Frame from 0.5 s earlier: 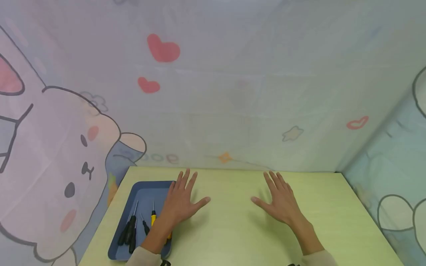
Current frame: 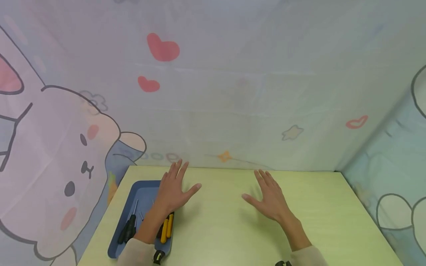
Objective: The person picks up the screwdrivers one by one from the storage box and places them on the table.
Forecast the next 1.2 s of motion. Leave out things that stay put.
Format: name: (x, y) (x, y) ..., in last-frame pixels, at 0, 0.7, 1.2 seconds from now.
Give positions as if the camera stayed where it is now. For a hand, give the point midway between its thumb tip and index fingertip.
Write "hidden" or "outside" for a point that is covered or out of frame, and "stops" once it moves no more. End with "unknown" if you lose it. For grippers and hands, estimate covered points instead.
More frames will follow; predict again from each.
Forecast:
left hand: (193, 171) (179, 166) (162, 166)
right hand: (247, 179) (232, 181) (220, 183)

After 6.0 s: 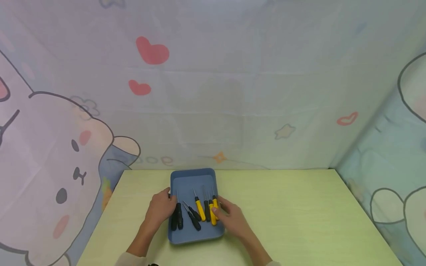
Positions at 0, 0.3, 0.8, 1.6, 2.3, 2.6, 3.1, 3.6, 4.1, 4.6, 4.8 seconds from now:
blue plastic storage tray: (195, 206) (203, 204) (214, 204) (227, 206) (233, 207) stops
yellow-handled screwdriver: (215, 203) (222, 203) (233, 203) (245, 207) (251, 210) stops
yellow-handled screwdriver: (212, 211) (219, 210) (229, 210) (242, 214) (248, 216) stops
left hand: (172, 188) (179, 188) (190, 190) (202, 192) (208, 194) stops
right hand: (214, 197) (221, 196) (230, 196) (241, 198) (248, 200) (249, 200) (250, 198) stops

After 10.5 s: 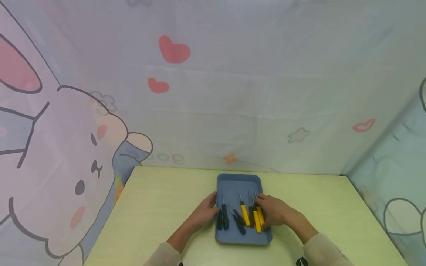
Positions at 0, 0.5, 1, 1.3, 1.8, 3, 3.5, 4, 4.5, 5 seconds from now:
yellow-handled screwdriver: (260, 213) (261, 210) (263, 206) (264, 205) (267, 206) (269, 205) (271, 207) (271, 212) stops
right hand: (254, 212) (253, 209) (255, 204) (256, 203) (259, 204) (263, 203) (263, 206) (264, 210) stops

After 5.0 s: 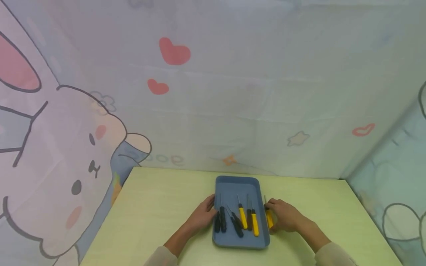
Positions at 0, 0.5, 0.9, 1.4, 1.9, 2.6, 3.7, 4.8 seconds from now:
yellow-handled screwdriver: (269, 216) (269, 216) (269, 216) (269, 216) (269, 217) (269, 218) (275, 210) (275, 210)
right hand: (262, 215) (262, 215) (262, 215) (262, 214) (262, 214) (261, 213) (261, 203) (251, 207)

